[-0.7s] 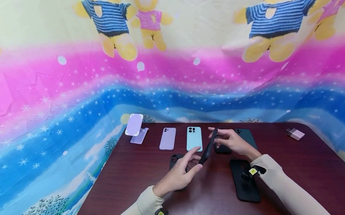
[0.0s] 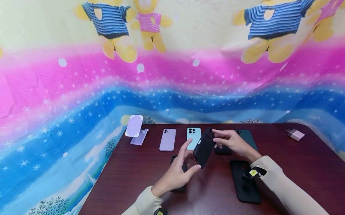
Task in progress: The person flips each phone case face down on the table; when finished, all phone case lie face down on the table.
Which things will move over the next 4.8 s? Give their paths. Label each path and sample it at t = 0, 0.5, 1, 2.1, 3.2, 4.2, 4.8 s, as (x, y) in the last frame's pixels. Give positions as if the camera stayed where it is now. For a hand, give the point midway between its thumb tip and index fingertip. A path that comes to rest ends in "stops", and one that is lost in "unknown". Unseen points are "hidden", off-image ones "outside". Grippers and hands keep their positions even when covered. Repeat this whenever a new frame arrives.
black phone case with oval camera cutout: (205, 148) (202, 151) (200, 152) (205, 154) (211, 170) (212, 174) (213, 174)
left hand: (198, 153) (200, 161) (199, 163) (204, 165) (209, 177) (209, 180) (225, 174)
right hand: (215, 135) (212, 136) (212, 135) (214, 138) (216, 153) (217, 158) (244, 155)

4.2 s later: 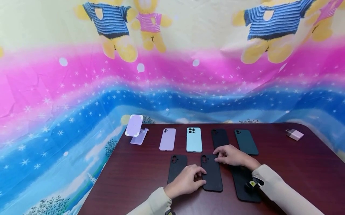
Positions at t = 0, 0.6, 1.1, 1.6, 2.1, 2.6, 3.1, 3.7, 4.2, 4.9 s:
black phone case with square camera cutout: (245, 182) (245, 182) (245, 182) (246, 181) (246, 181) (233, 158) (218, 152) (208, 147) (209, 146) (212, 148)
left hand: (209, 179) (224, 173) (245, 192) (249, 201) (243, 201) (227, 173) (213, 167) (205, 157) (206, 158) (208, 160)
right hand: (216, 158) (243, 155) (249, 161) (247, 164) (250, 164) (243, 145) (226, 138) (217, 133) (219, 130) (221, 133)

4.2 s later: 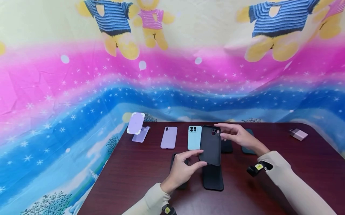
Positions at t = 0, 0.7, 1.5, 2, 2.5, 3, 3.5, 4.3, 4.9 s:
black phone case with square camera cutout: (210, 146) (213, 148) (214, 145) (215, 145) (216, 146) (216, 151) (216, 151) (213, 146) (219, 151)
left hand: (207, 157) (209, 159) (208, 157) (210, 160) (211, 155) (213, 159) (212, 159) (208, 155) (215, 159)
right hand: (221, 130) (223, 132) (224, 132) (223, 130) (222, 130) (221, 133) (220, 132) (224, 130) (229, 134)

